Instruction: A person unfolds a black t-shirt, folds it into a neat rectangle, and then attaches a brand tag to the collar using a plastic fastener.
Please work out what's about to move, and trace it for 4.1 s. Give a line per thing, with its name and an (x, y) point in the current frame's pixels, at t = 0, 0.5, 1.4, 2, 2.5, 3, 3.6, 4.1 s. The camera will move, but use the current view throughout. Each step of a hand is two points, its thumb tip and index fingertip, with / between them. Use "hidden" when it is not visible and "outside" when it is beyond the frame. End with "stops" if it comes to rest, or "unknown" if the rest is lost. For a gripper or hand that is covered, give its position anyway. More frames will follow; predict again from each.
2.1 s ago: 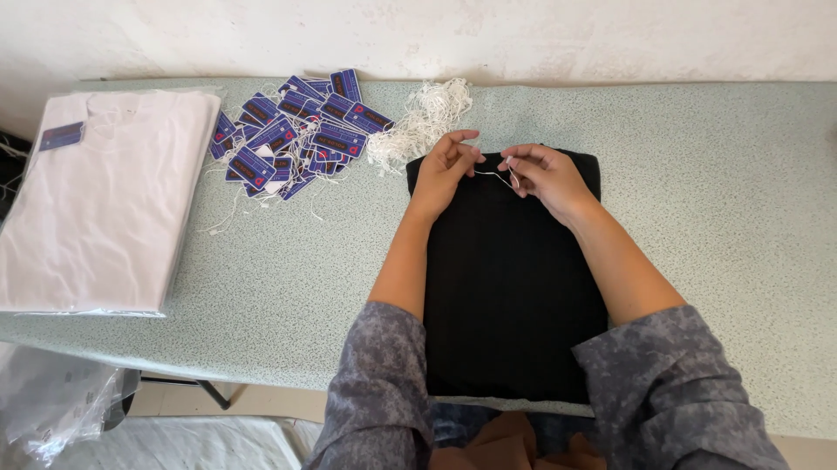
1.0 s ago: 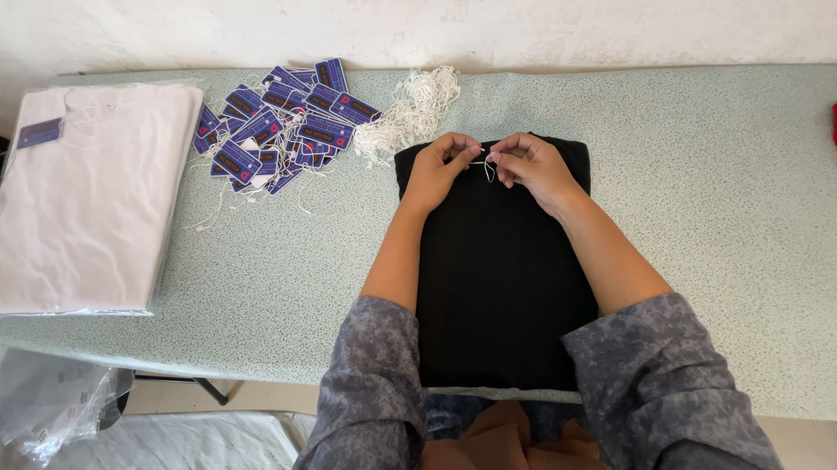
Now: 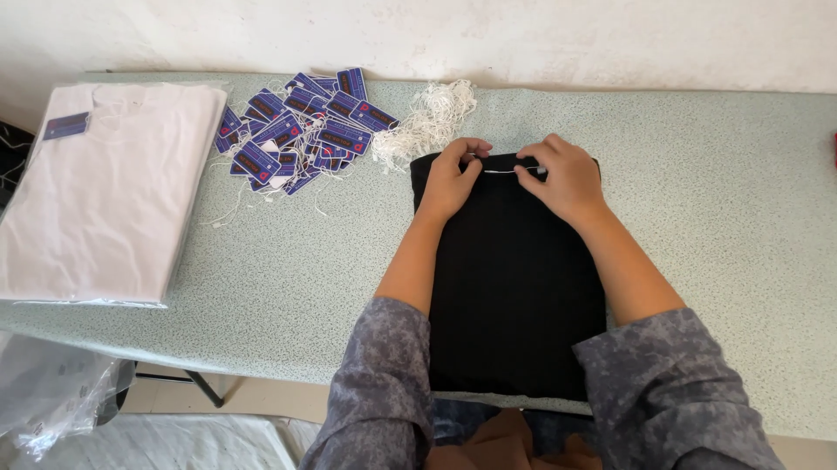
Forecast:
left hand: (476, 163)/(489, 147) (478, 164)/(490, 151) (494, 178)/(497, 168) (494, 176)/(495, 170) (487, 177)/(491, 171) stops
right hand: (522, 164)/(525, 158) (538, 161)/(545, 164) (530, 172)/(538, 174) (533, 169)/(545, 177) (511, 176)/(513, 172) stops

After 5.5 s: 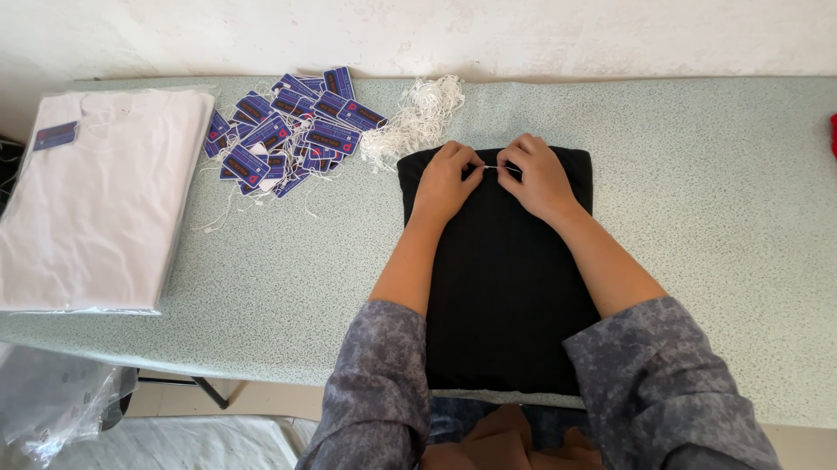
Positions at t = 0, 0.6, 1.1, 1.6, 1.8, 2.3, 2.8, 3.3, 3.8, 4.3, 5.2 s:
white string fastener: (492, 167) (487, 166) (486, 162) (468, 153) (469, 152) (467, 156) (470, 168) (481, 165) (483, 166) (495, 164) (497, 165)
left hand: (480, 170)/(478, 167) (478, 171)/(476, 166) (468, 160)/(465, 161) (407, 135)/(411, 132) (386, 136)/(393, 133) (400, 131)/(405, 125) (430, 132)/(434, 128) (481, 161)/(474, 157) (471, 150)/(469, 150) (477, 159)/(472, 153) (483, 178)/(479, 157)
right hand: (500, 167)/(502, 168) (499, 169)/(501, 167) (499, 165)/(503, 165) (502, 164)/(504, 164) (501, 165)/(501, 164) (507, 159)/(506, 158) (504, 161)/(500, 161) (503, 162)/(500, 161) (497, 165)/(499, 163) (523, 161)/(529, 161) (518, 163)/(522, 163)

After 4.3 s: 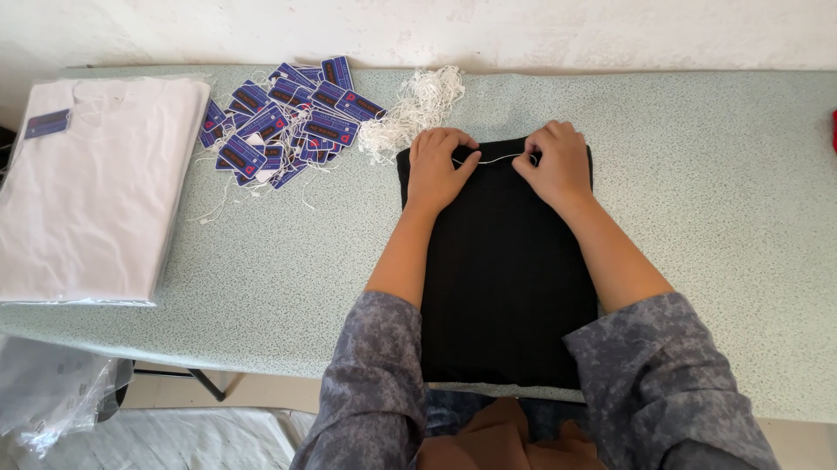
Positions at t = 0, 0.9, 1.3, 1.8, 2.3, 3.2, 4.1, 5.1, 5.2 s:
white string fastener: (497, 159) (498, 160) (495, 163) (488, 163) (502, 162) (501, 160) (505, 157) (514, 177) (499, 197)
left hand: (479, 154)/(474, 147) (485, 173)/(481, 152) (485, 172)/(479, 153) (485, 172)/(481, 155) (485, 170)/(482, 157) (411, 120)/(404, 103) (341, 130)/(335, 118) (452, 168)/(445, 154) (452, 169)/(446, 155)
right hand: (525, 156)/(531, 156) (520, 158)/(524, 158) (500, 165)/(503, 158) (498, 165)/(502, 164) (515, 163)/(518, 165) (493, 160)/(495, 155) (497, 158)/(500, 155) (483, 166)/(473, 158) (485, 167)/(474, 159)

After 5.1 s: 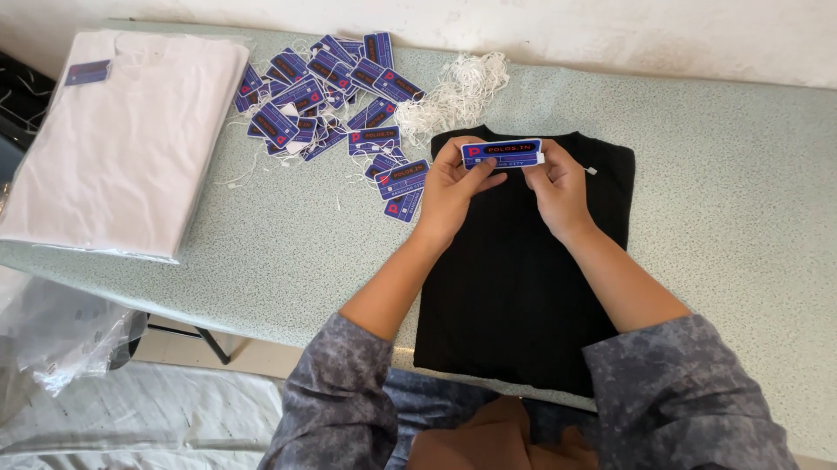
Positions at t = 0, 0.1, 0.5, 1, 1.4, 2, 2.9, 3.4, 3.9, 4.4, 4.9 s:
white string fastener: (556, 176) (537, 196) (540, 197) (550, 189) (530, 165) (534, 191) (541, 191) (516, 192) (512, 191) (513, 184) (518, 188)
blue brand tag with white sticker: (502, 154) (503, 155) (503, 154) (510, 161) (567, 154) (500, 192) (494, 181) (388, 194) (298, 206) stops
blue brand tag: (404, 179) (404, 179) (404, 179) (404, 179) (358, 152) (264, 143) stops
blue brand tag: (374, 141) (374, 141) (374, 141) (374, 141) (367, 137) (345, 128) (345, 128) (345, 128) (349, 126) (362, 141) (362, 141)
left hand: (492, 160)/(486, 145) (492, 161)/(487, 146) (496, 162)/(491, 149) (520, 189)/(508, 158) (400, 173)/(384, 161) (505, 175)/(504, 164) (501, 170)/(499, 167) (287, 135)/(255, 120) (344, 137)/(315, 119) (310, 101)/(295, 92) (284, 78)/(280, 76)
right hand: (525, 161)/(515, 152) (526, 163)/(515, 153) (537, 151)/(526, 173) (551, 144)/(549, 169) (600, 125)/(598, 148) (535, 153)/(523, 170) (520, 168)/(533, 155) (511, 166)/(510, 165) (507, 174)/(505, 169) stops

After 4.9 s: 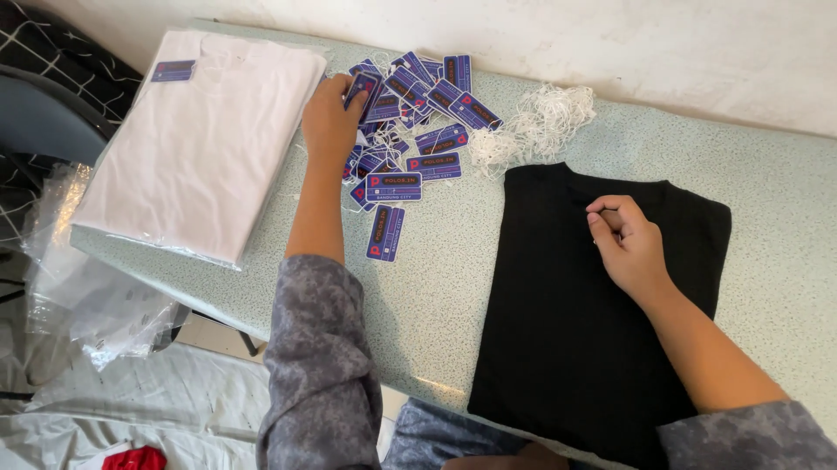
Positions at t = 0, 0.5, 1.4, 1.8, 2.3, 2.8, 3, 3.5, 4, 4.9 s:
small bunch of blue brand tags: (362, 94) (394, 118) (423, 125) (430, 129) (401, 85) stops
blue brand tag: hidden hidden (362, 114) (362, 114) (362, 114) (366, 108) (359, 116) (362, 123) (361, 131) (368, 151)
left hand: (361, 94)/(357, 91) (378, 124)/(377, 137) (402, 133)/(396, 150) (413, 136)/(413, 141) (351, 138)/(352, 157) (385, 144)/(380, 109) (385, 146)/(374, 119) (372, 140)/(366, 117) (368, 137)/(359, 123) (372, 135)/(375, 126)
right hand: (594, 218)/(591, 213) (598, 218)/(594, 213) (596, 221)/(593, 216) (595, 221)/(591, 216) (594, 218)/(591, 212) (594, 217)/(590, 211) (594, 217)/(590, 212) (590, 217)/(586, 211) (586, 218)/(581, 217) (613, 217)/(585, 222)

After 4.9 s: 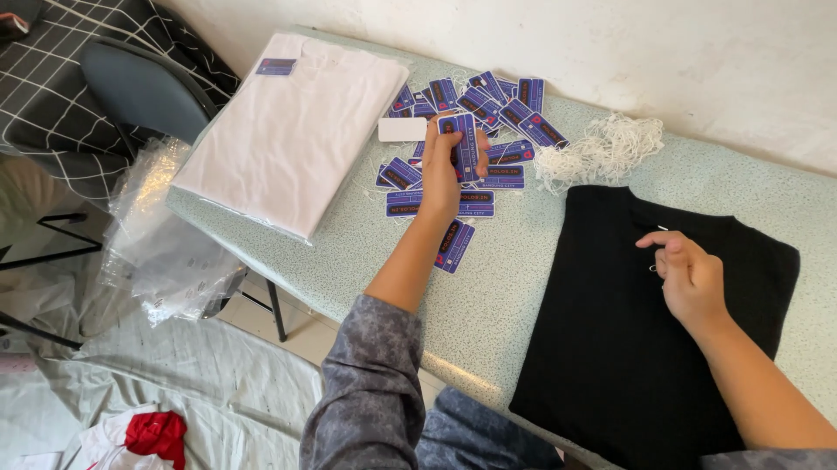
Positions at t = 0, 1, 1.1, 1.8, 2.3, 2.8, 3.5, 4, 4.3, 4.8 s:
white string fastener: (655, 266) (653, 264) (650, 269) (643, 270) (631, 250) (627, 244) (627, 240) stops
blue brand tag: (459, 146) (482, 159) (489, 164) (564, 228) (524, 175) (528, 175) (532, 182) stops
left hand: (457, 136)/(461, 128) (487, 147)/(487, 133) (493, 151)/(492, 140) (560, 213)/(570, 205) (525, 173)/(528, 159) (535, 181)/(538, 169) (536, 189)/(541, 176) stops
right hand: (675, 241)/(643, 245) (662, 236)/(641, 243) (653, 232)/(634, 243) (641, 290)/(641, 281) (544, 198)/(543, 192) (553, 178)/(555, 174) (555, 181)/(555, 181) (554, 185)/(554, 188) (551, 188)/(552, 192) (548, 189)/(554, 193)

